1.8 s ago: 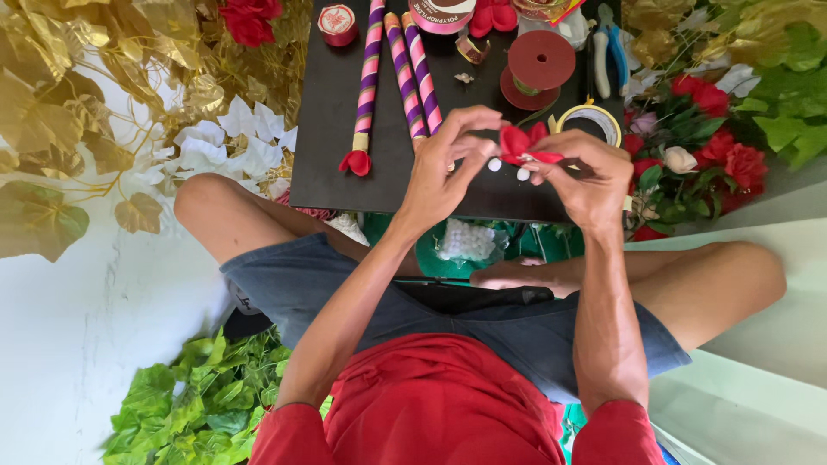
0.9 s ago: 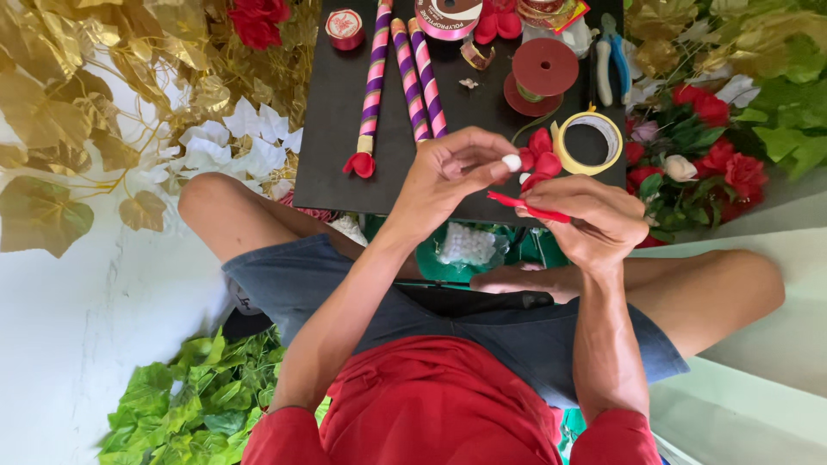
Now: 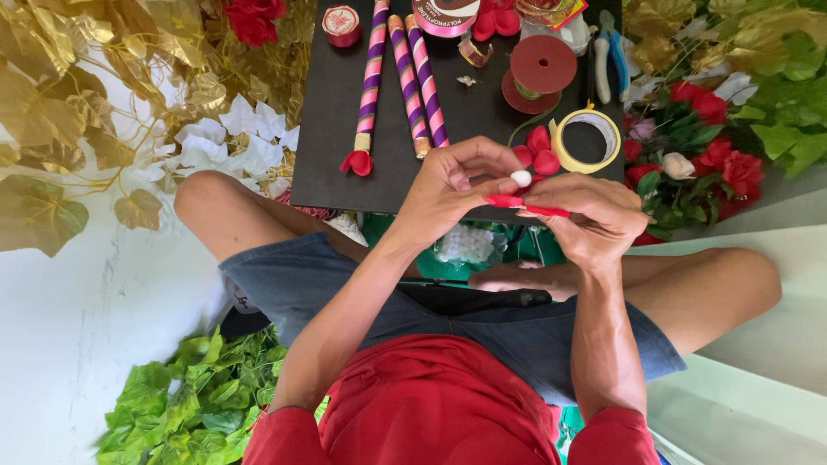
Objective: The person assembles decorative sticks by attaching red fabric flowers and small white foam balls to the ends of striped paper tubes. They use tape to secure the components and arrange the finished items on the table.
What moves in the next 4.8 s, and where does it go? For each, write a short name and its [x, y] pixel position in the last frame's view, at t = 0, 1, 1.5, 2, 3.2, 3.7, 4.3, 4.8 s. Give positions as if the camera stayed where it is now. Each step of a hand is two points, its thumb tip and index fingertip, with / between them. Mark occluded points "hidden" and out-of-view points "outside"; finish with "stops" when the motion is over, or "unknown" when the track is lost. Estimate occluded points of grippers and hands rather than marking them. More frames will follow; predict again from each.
red fabric flower: [525, 204] [517, 211] [515, 212] [518, 211] [514, 210] [522, 180] [507, 174] [491, 184]
small white foam ball: [521, 178] [515, 188] [511, 192] [515, 189] [507, 198] hidden hidden hidden
left hand: [523, 186]/[525, 163] [516, 193]/[519, 178] [514, 202]/[514, 182] [515, 193]/[521, 176] [510, 209]/[511, 191] [412, 126]/[399, 111] [422, 126]/[404, 102] [455, 133]/[451, 123]
right hand: [523, 203]/[531, 209] [521, 207]/[524, 213] [517, 207]/[521, 212] [521, 206]/[524, 209] [511, 202]/[515, 195] [522, 185]/[530, 167] [505, 186]/[517, 165] [492, 197]/[500, 177]

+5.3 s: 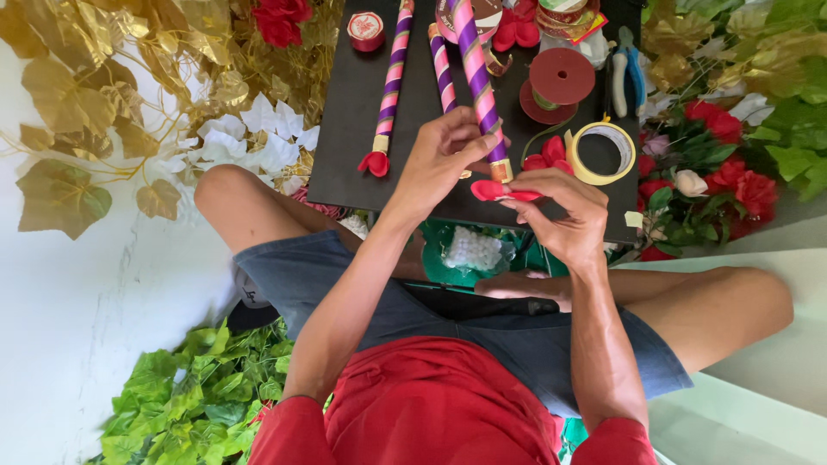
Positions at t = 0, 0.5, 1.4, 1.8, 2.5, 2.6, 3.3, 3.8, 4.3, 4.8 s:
pink and purple striped tube: [478, 80] [474, 82] [483, 84] [485, 87] [479, 95] [480, 95] [474, 107] [496, 121] [468, 104] [489, 118]
red fabric flower: [501, 192] [506, 186] [506, 183] [512, 192] [510, 193] [510, 192] [500, 189] [506, 206] [468, 172] [486, 192]
left hand: [500, 138]/[499, 123] [498, 139]/[497, 127] [506, 141]/[501, 138] [509, 145]/[503, 139] [506, 143]/[501, 137] [508, 143]/[502, 138] [501, 138]/[493, 144] [512, 163]/[505, 162] [480, 130]/[472, 138] [497, 160]/[482, 163]
right hand: [504, 195]/[508, 187] [520, 185]/[519, 184] [513, 186]/[519, 172] [519, 183]/[521, 173] [514, 177]/[516, 169] [513, 177]/[516, 168] [507, 185]/[506, 171] [524, 169]/[522, 175] [519, 179]/[531, 157] [501, 177]/[499, 178]

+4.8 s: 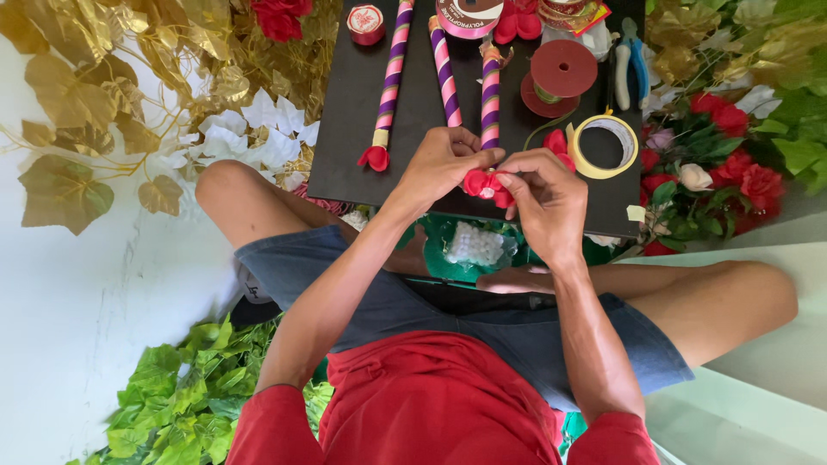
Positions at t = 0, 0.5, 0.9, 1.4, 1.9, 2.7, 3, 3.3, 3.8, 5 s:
pink and purple striped tube: [490, 111] [489, 114] [449, 60] [416, 68] [419, 76] stops
red fabric flower: [487, 186] [478, 183] [437, 146] [417, 155] [414, 148] stops
red fabric flower: [557, 146] [557, 146] [557, 146] [557, 146] [557, 146] [557, 146] [557, 146] [551, 154] [552, 148] [495, 153]
left hand: [498, 154]/[484, 157] [499, 149]/[486, 155] [456, 109]/[435, 107] [424, 126]/[410, 100] [407, 78]/[377, 73] [528, 153]/[520, 150] [512, 146]/[507, 144] [482, 116]/[481, 118] [559, 139]/[553, 140] [504, 150]/[503, 145]
right hand: [502, 171]/[499, 172] [519, 165]/[513, 163] [527, 159]/[523, 165] [516, 164]/[514, 169] [558, 149]/[557, 149] [590, 153]/[586, 156] [564, 160]/[576, 142] [553, 162]/[562, 145] [561, 143]/[569, 134] [527, 149]/[542, 130]

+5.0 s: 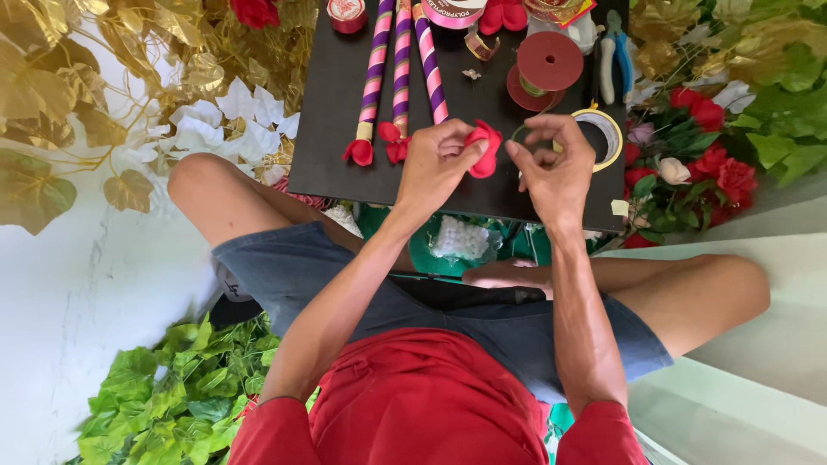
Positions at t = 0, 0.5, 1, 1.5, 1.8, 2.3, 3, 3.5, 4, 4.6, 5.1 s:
red fabric flower: [482, 149] [437, 131] [458, 127] [487, 138] [488, 136] [506, 127] [516, 133] [537, 141] [588, 150] [593, 188] [553, 211]
small white foam ball: [525, 175] [525, 175] [525, 175] [525, 175] [525, 175] [525, 175] [525, 175] [525, 175] [525, 175] [556, 150] [546, 155]
small silvery flower-center ornament: [470, 74] [486, 89] [507, 109] [533, 141] [523, 150] [525, 154] [524, 153] [533, 148] [581, 159] [587, 201] [573, 200]
left hand: [490, 144]/[489, 140] [443, 128]/[431, 123] [464, 123]/[457, 118] [490, 132]/[488, 123] [495, 139]/[490, 123] [512, 136]/[507, 119] [520, 144]/[522, 125] [535, 151]/[544, 130] [520, 164]/[538, 151] [557, 159]/[563, 137] [547, 162]/[552, 141]
right hand: [513, 144]/[528, 124] [468, 78]/[473, 33] [515, 103]/[512, 106] [546, 134]/[546, 135] [527, 148]/[536, 128] [522, 153]/[527, 142] [524, 149]/[528, 140] [537, 144]/[545, 135] [580, 158]/[589, 146] [589, 195]/[598, 190] [558, 198]/[553, 206]

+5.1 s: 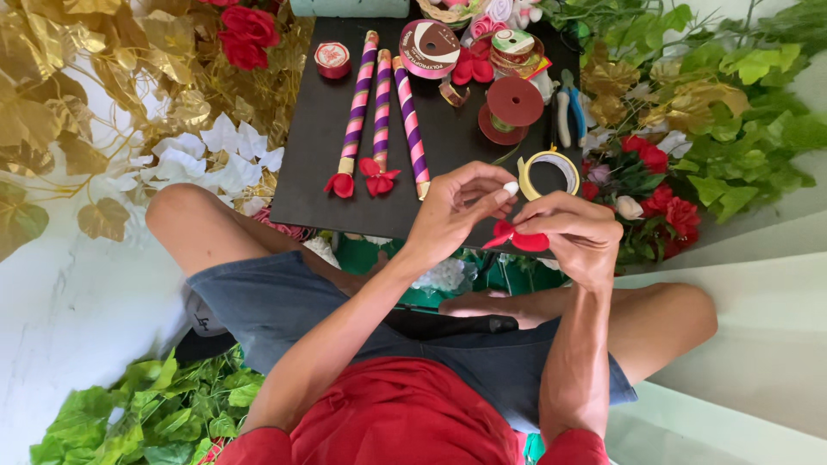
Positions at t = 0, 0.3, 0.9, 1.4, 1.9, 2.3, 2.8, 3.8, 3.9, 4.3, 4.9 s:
red fabric flower: [517, 236] [538, 227] [536, 225] [534, 225] [533, 225] [527, 232] [524, 231] [517, 230] [517, 231] [516, 231] [502, 214]
small white foam ball: [510, 189] [516, 192] [524, 195] [523, 195] [520, 199] [517, 202] [517, 201] [518, 207] [518, 208] [516, 208] [503, 204]
small silvery flower-center ornament: [536, 229] [526, 227] [526, 226] [527, 226] [525, 226] hidden hidden hidden hidden hidden [498, 217]
left hand: [512, 195]/[515, 176] [518, 199]/[521, 178] [525, 199]/[530, 184] [523, 199]/[528, 183] [522, 205]/[524, 189] [515, 206]/[521, 194] [513, 208]/[519, 201] [516, 209]/[520, 196] [516, 212]/[519, 198] [514, 214]/[516, 205] [488, 180]/[495, 183]
right hand: [522, 226]/[518, 234] [536, 219]/[538, 225] [534, 219]/[539, 226] [534, 219]/[539, 226] [534, 217]/[538, 226] [528, 216]/[531, 228] [530, 214]/[529, 226] [528, 214]/[524, 224] [527, 213]/[524, 223] [520, 214]/[523, 219] [506, 208]/[509, 202]

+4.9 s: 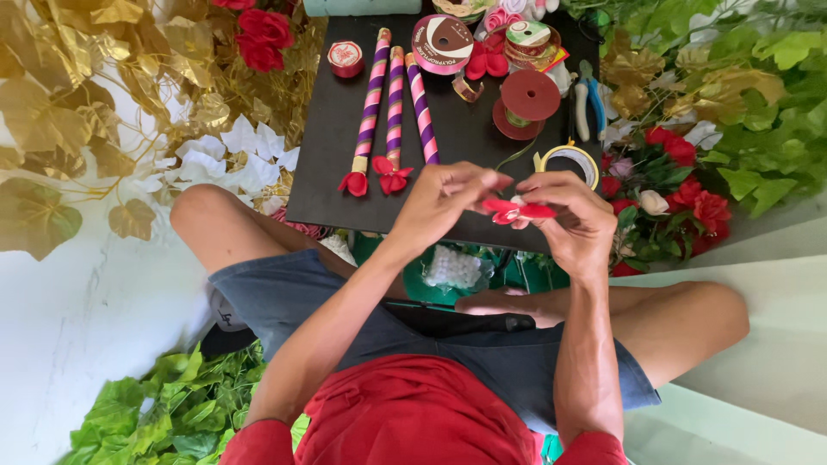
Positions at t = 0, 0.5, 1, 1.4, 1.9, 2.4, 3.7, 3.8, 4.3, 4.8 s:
pink and purple striped tube: [424, 121] [424, 121] [441, 84] [455, 90] [450, 93] [451, 94] [450, 112] [450, 114] [459, 126] [454, 123]
red fabric flower: [516, 211] [518, 203] [489, 251] [510, 233] [503, 228] [497, 220] [493, 213] [493, 214] [489, 215] [480, 206]
small white foam ball: [517, 200] [500, 218] [480, 239] [503, 217] [499, 215] hidden hidden hidden hidden hidden
small silvery flower-center ornament: [512, 214] [514, 211] [474, 255] [498, 232] hidden hidden hidden hidden hidden hidden
left hand: [501, 177]/[509, 179] [440, 155]/[444, 117] [472, 134]/[475, 114] [487, 147]/[489, 126] [487, 153]/[488, 129] [488, 156]/[487, 130] [488, 160]/[483, 140] [488, 162]/[484, 142] [493, 170]/[491, 151] [485, 165]/[481, 149]
right hand: [520, 205]/[522, 198] [518, 209]/[524, 197] [486, 248]/[479, 246] [511, 222]/[504, 228] [509, 220]/[510, 221] [502, 212]/[503, 215] [494, 204]/[501, 197] [496, 206]/[501, 197] [500, 198]/[498, 201] [539, 172]/[524, 187]

